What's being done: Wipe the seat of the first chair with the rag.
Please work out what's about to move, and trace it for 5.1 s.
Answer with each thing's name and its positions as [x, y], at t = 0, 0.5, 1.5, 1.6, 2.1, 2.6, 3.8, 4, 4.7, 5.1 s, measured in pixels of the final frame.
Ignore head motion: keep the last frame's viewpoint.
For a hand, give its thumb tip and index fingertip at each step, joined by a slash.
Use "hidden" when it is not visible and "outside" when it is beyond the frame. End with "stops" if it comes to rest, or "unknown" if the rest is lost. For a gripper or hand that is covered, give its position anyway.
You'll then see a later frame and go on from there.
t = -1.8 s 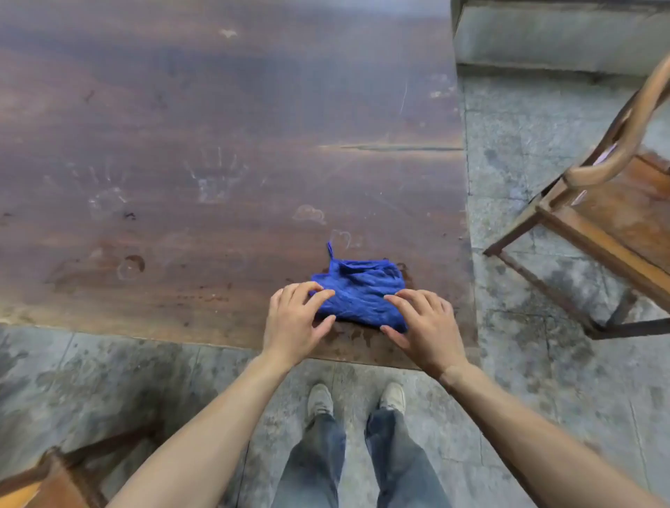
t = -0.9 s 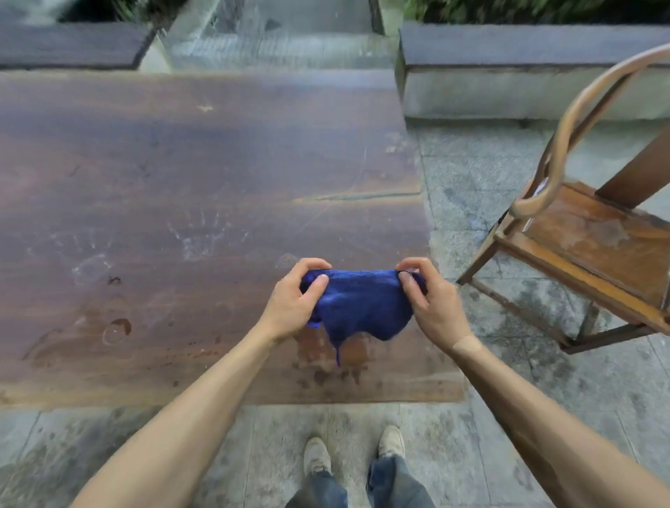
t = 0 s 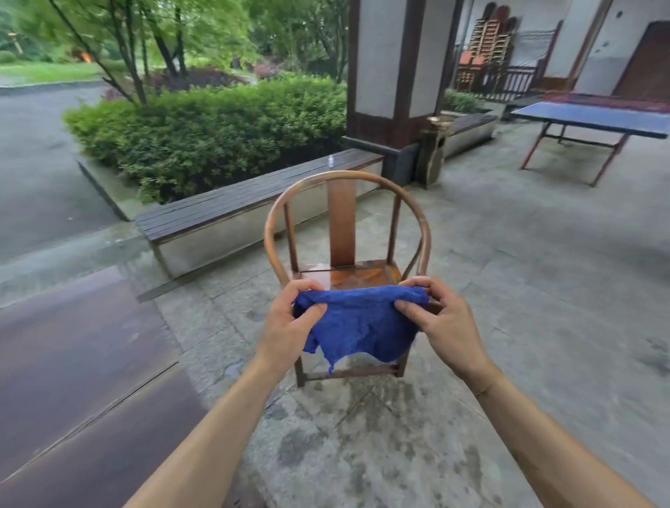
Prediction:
blue rag: [362, 320] [379, 277] [343, 206] [343, 207] [338, 282] [334, 313] [324, 293] [325, 322] [356, 271] [331, 323]
left hand: [321, 308]/[322, 294] [347, 265]/[347, 252] [323, 202]/[323, 195] [323, 203]/[324, 196] [321, 282]/[319, 275] [318, 308]/[315, 304] [336, 300]/[335, 291] [340, 332]/[338, 321] [368, 279]/[368, 272] [343, 334]/[346, 323]
right hand: [397, 304]/[401, 291] [406, 260]/[410, 249] [357, 195]/[357, 188] [356, 196]/[356, 190] [347, 275]/[347, 269] [342, 304]/[342, 300] [363, 288]/[365, 282] [367, 285]/[367, 281] [374, 283]/[377, 276] [374, 282]/[376, 279]

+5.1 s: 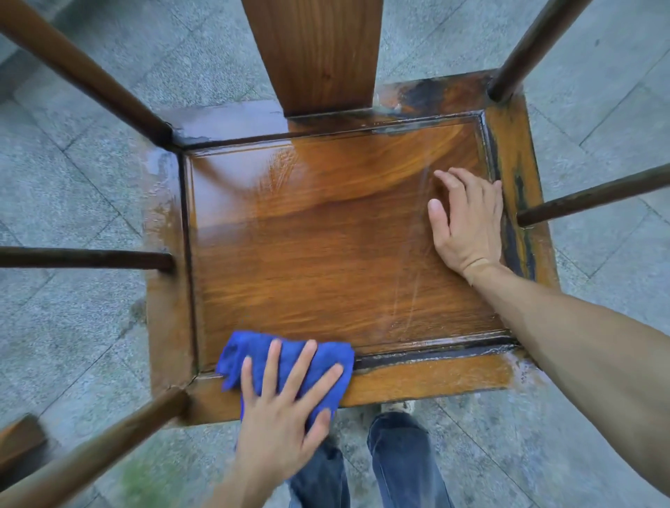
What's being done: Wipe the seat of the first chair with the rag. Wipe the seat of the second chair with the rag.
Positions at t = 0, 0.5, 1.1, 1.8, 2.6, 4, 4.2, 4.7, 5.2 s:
blue rag: [288, 372] [395, 212] [396, 140] [333, 197] [395, 339] [350, 281] hidden hidden hidden
left hand: [326, 404]/[335, 362] [441, 235]/[449, 200] [413, 178]/[418, 151] [379, 211]/[376, 173] [404, 382]/[421, 346] [270, 288]/[272, 274] unknown
right hand: [439, 199]/[444, 175] [452, 189]/[471, 156] [443, 191]/[469, 154] [439, 192]/[460, 158] [420, 231]/[420, 201] [415, 268]/[429, 243] unknown

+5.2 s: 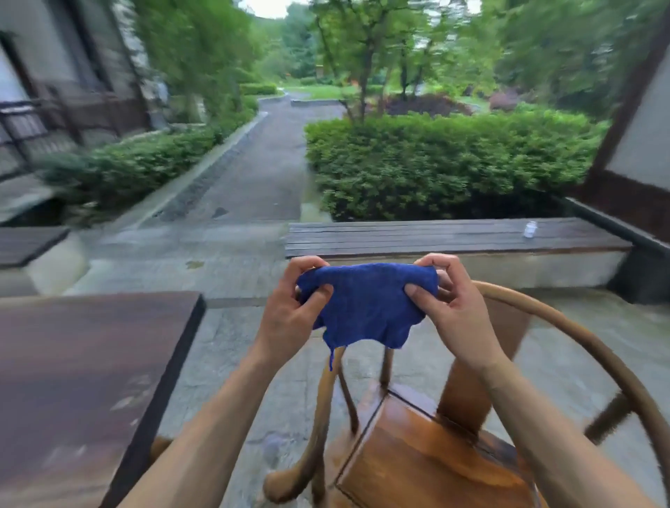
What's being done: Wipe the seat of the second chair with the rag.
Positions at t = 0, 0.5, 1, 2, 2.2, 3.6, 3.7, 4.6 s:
blue rag: [366, 302] outside hidden hidden hidden hidden hidden hidden
left hand: [320, 291]/[320, 278] outside unknown
right hand: [403, 291]/[412, 272] outside unknown

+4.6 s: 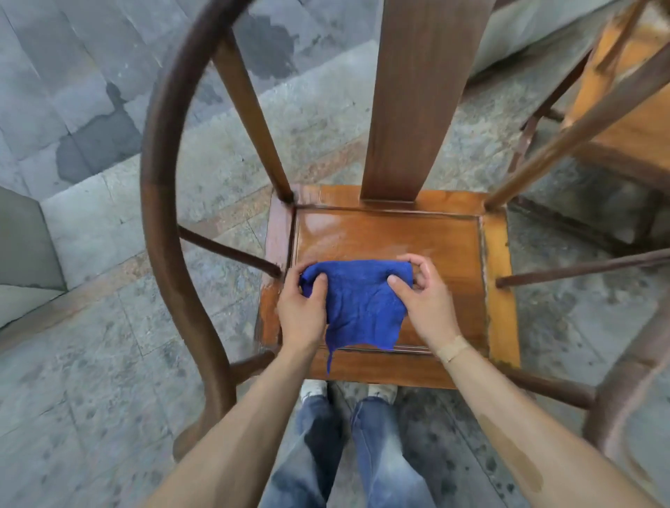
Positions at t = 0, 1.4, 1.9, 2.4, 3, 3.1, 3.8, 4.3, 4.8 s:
blue rag: [360, 300] [333, 207] [312, 332] [379, 284] [426, 246] [383, 292] [445, 266] [434, 331] [317, 235]
left hand: [319, 282]/[317, 268] [346, 221]/[346, 201] [332, 354]/[332, 322] [399, 302]/[407, 279] [424, 278]/[438, 257] [385, 318]/[400, 294] [468, 282]/[471, 259] [428, 358]/[448, 340] [340, 244]/[330, 223]
right hand: [389, 285]/[392, 268] [417, 260]/[421, 242] [416, 261]/[419, 244] [454, 251]/[454, 238] [468, 238]/[471, 226] [459, 242]/[458, 231] [482, 227]/[474, 221] [447, 247]/[450, 230] [431, 263]/[438, 244]

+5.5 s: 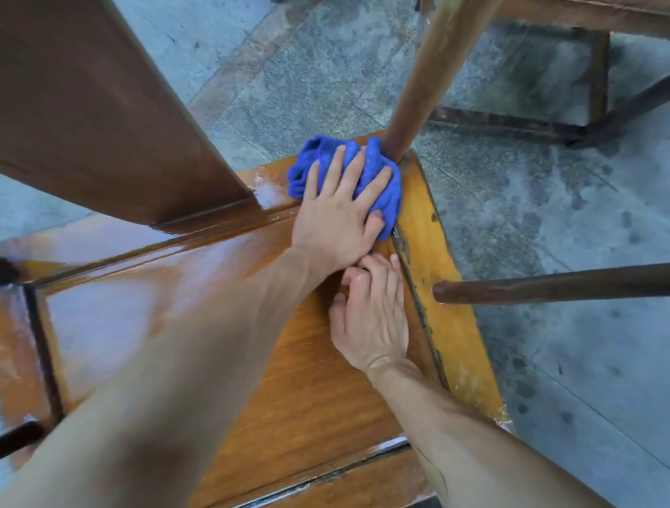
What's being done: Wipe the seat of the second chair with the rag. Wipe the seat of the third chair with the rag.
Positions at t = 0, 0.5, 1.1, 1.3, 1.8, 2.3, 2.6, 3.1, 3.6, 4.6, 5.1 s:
blue rag: [345, 180] [253, 242] [222, 297] [358, 206] [402, 198] [255, 430] [252, 476] outside hidden hidden hidden
left hand: [373, 216]/[378, 173] [250, 285]/[266, 246] [269, 320]/[274, 275] [369, 253]/[389, 221] [396, 226]/[417, 199] [285, 481]/[283, 426] [231, 471]/[217, 413] outside unknown
right hand: [343, 296]/[349, 279] [346, 296]/[352, 280] [358, 292]/[356, 279] [361, 298]/[357, 280] [364, 299]/[360, 282] [356, 329]/[346, 308] [257, 441]/[267, 386] outside unknown

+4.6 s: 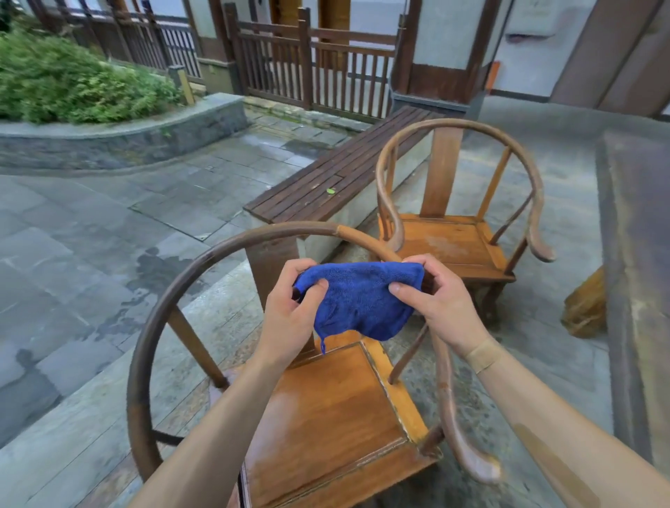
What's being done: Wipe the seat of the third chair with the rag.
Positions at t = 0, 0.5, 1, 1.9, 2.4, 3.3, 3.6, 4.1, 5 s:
blue rag: [359, 297] [405, 289] [659, 324] outside outside [519, 141] [520, 126] [491, 131] [419, 259]
left hand: [323, 282]/[323, 274] [378, 270]/[379, 265] [616, 288]/[624, 278] outside outside [499, 134]/[504, 129] [501, 122]/[503, 118] [474, 124]/[476, 122] [407, 253]/[401, 251]
right hand: [391, 287]/[396, 274] [443, 287]/[452, 276] outside outside outside [532, 134]/[537, 128] [532, 120]/[537, 114] [503, 126]/[507, 120] [427, 252]/[427, 248]

